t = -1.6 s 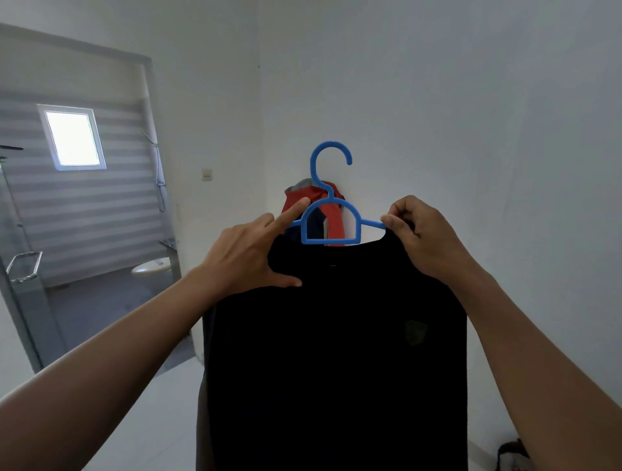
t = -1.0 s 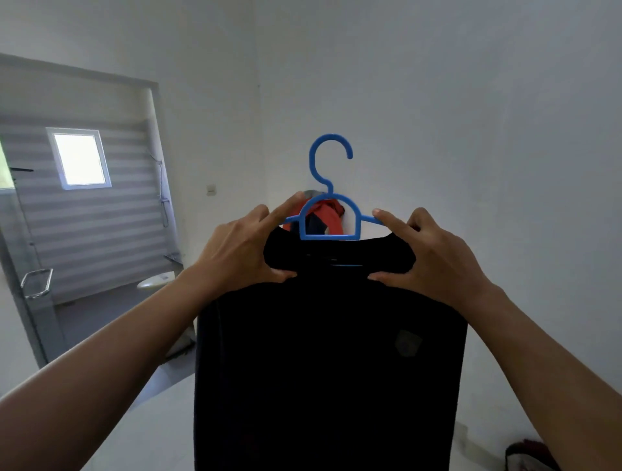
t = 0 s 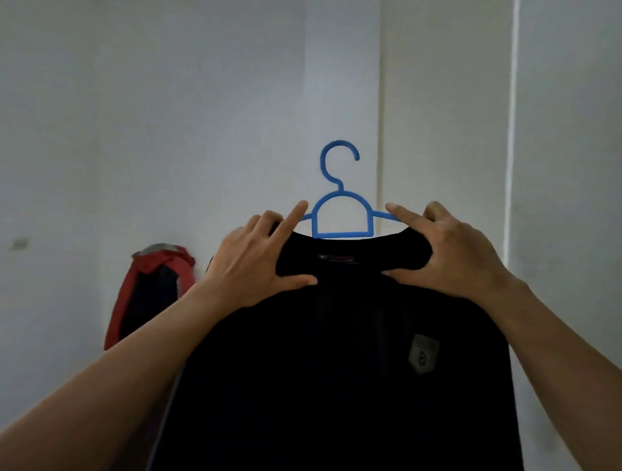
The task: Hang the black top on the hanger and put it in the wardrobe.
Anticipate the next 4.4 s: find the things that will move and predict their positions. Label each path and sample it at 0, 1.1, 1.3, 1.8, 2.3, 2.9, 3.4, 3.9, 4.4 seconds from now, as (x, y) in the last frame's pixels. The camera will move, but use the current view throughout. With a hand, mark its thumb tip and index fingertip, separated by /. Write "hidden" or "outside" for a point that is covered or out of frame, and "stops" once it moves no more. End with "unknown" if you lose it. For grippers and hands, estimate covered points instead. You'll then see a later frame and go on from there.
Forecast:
black long-sleeved top: (338, 359) outside outside outside outside outside outside outside outside
blue plastic hanger: (342, 196) outside outside outside outside outside outside outside outside
white wardrobe door, left-hinged: (569, 194) (569, 194) (569, 194) (569, 194) (569, 194) (569, 194) (569, 194) (569, 194) (609, 226)
left hand: (316, 274)/(296, 200) outside outside outside outside outside outside outside (541, 301)/(525, 251)
right hand: (385, 275)/(390, 204) outside outside outside outside outside outside outside (585, 292)/(594, 265)

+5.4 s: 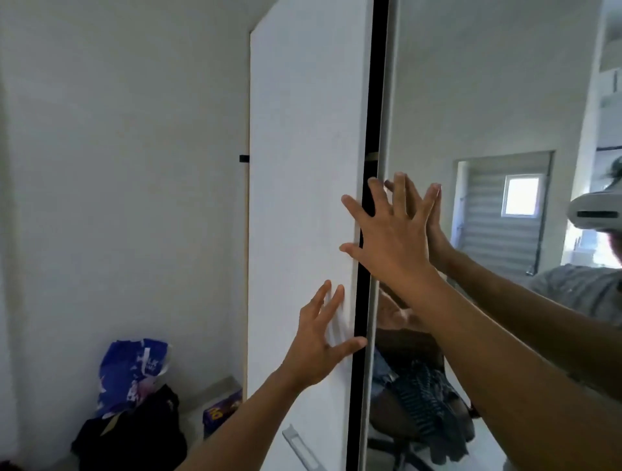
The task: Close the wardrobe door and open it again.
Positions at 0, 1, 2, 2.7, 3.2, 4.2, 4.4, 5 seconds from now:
white wardrobe door, left-hinged: (306, 233) outside stops
left hand: (366, 334)/(342, 283) (410, 388)/(390, 303) outside unknown
right hand: (338, 243)/(347, 190) (436, 325)/(434, 291) unknown

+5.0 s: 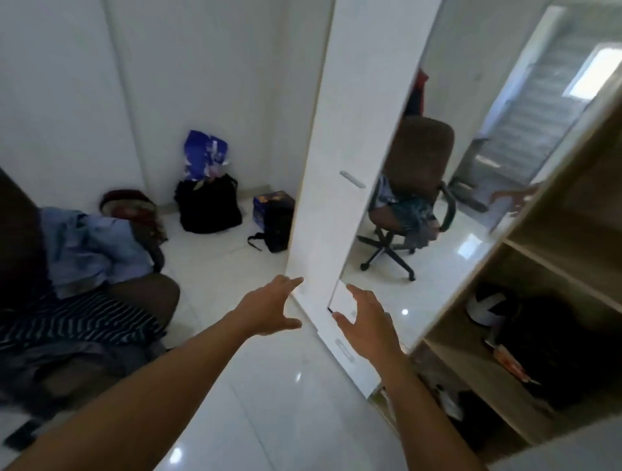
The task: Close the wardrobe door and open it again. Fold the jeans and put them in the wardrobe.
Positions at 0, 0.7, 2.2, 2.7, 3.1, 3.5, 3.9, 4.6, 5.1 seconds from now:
light blue jeans: (92, 248) (92, 248) (92, 248) (100, 243) (99, 243) (98, 241) (88, 227) (99, 173) (111, 130)
left hand: (303, 322)/(301, 274) (110, 265)/(86, 240) (87, 283)/(73, 281) (86, 282)/(75, 278) (89, 279)/(83, 280) (80, 280)/(74, 276) (56, 252)/(52, 249) (31, 155)/(28, 145) (25, 68)/(7, 44)
right hand: (336, 310)/(350, 284) (136, 235)/(141, 216) (140, 273)/(138, 261) (138, 274)/(141, 257) (136, 270)/(141, 261) (135, 263)/(137, 261) (128, 238)/(122, 236) (118, 147)/(114, 142) (110, 78)/(107, 70)

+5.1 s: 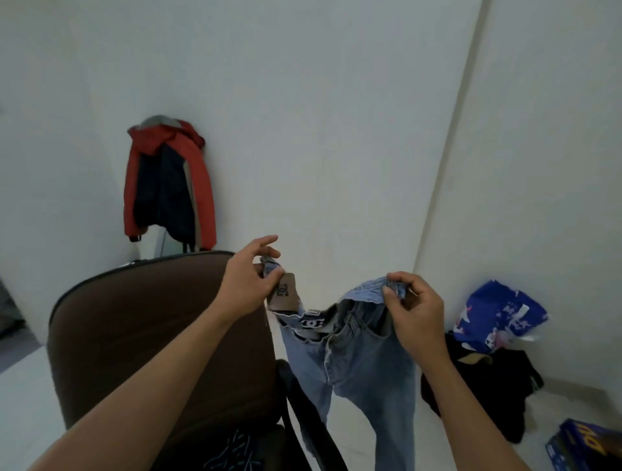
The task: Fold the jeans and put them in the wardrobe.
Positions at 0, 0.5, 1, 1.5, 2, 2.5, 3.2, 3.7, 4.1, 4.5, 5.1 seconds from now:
light blue jeans: (355, 354) (344, 318) (338, 310) (355, 306) (349, 299) (356, 247) (360, 226) (343, 193) (330, 257) (329, 241) (325, 268)
left hand: (282, 269)/(279, 238) (334, 225)/(331, 195) (351, 213)/(344, 191) (347, 213)/(354, 175) (340, 202)/(345, 161) (314, 179)/(304, 129) (325, 188)/(331, 149) (326, 89)/(316, 27) (306, 208)/(264, 125) (295, 149)/(259, 77) (283, 205)/(215, 149)
right hand: (385, 289)/(387, 279) (366, 239)/(364, 223) (348, 241)/(363, 205) (359, 225)/(375, 223) (360, 217)/(372, 212) (393, 108)/(405, 111) (417, 32)/(430, 38) (397, 233)/(381, 207) (383, 171)/(382, 156) (383, 202)/(423, 103) (378, 188)/(389, 155)

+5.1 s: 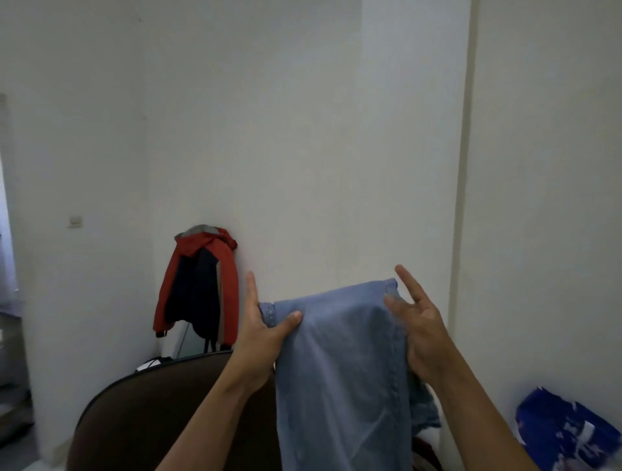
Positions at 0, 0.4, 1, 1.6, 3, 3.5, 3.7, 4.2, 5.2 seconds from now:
light blue jeans: (342, 369) (343, 352) (350, 328) (357, 264) (365, 211) (368, 215) (363, 215) (365, 215) (358, 279)
left hand: (303, 313)/(253, 268) (327, 309)/(282, 240) (318, 263)/(282, 203) (322, 172)/(318, 126) (358, 75)/(362, 26) (350, 60)/(355, 11) (350, 53)/(354, 2) (371, 68)/(350, 3) (346, 219)/(337, 191)
right hand: (380, 299)/(388, 269) (390, 272)/(390, 256) (390, 232)/(397, 206) (398, 148)/(402, 126) (428, 154)/(441, 142) (397, 222)/(395, 200) (399, 229)/(392, 206) (400, 218)/(403, 186) (369, 201)/(375, 170)

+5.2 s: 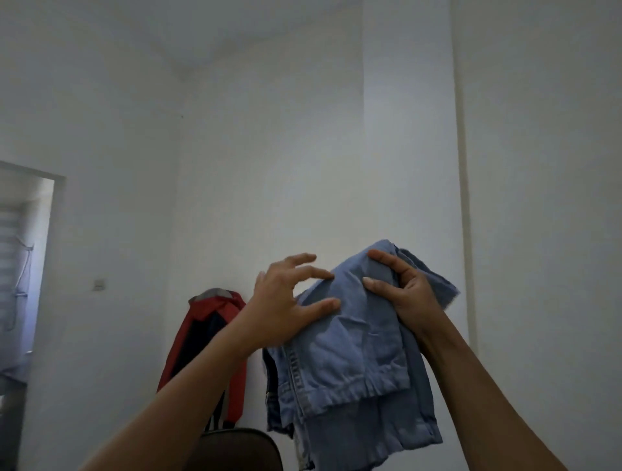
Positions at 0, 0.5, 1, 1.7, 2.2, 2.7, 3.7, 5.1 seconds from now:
light blue jeans: (355, 354) (365, 347) (336, 339) (329, 324) (344, 354) (336, 379) outside hidden
left hand: (341, 299)/(335, 272) (337, 329)/(317, 274) (306, 290)/(283, 256) (310, 299)/(286, 257) (329, 310)/(304, 276) (316, 319)/(314, 336) (344, 457)/(336, 417) unknown
right hand: (364, 280)/(368, 253) (381, 270)/(384, 245) (373, 285)/(385, 253) (355, 296)/(371, 258) (353, 318)/(362, 285) (312, 371)/(321, 334) outside/(473, 450) unknown

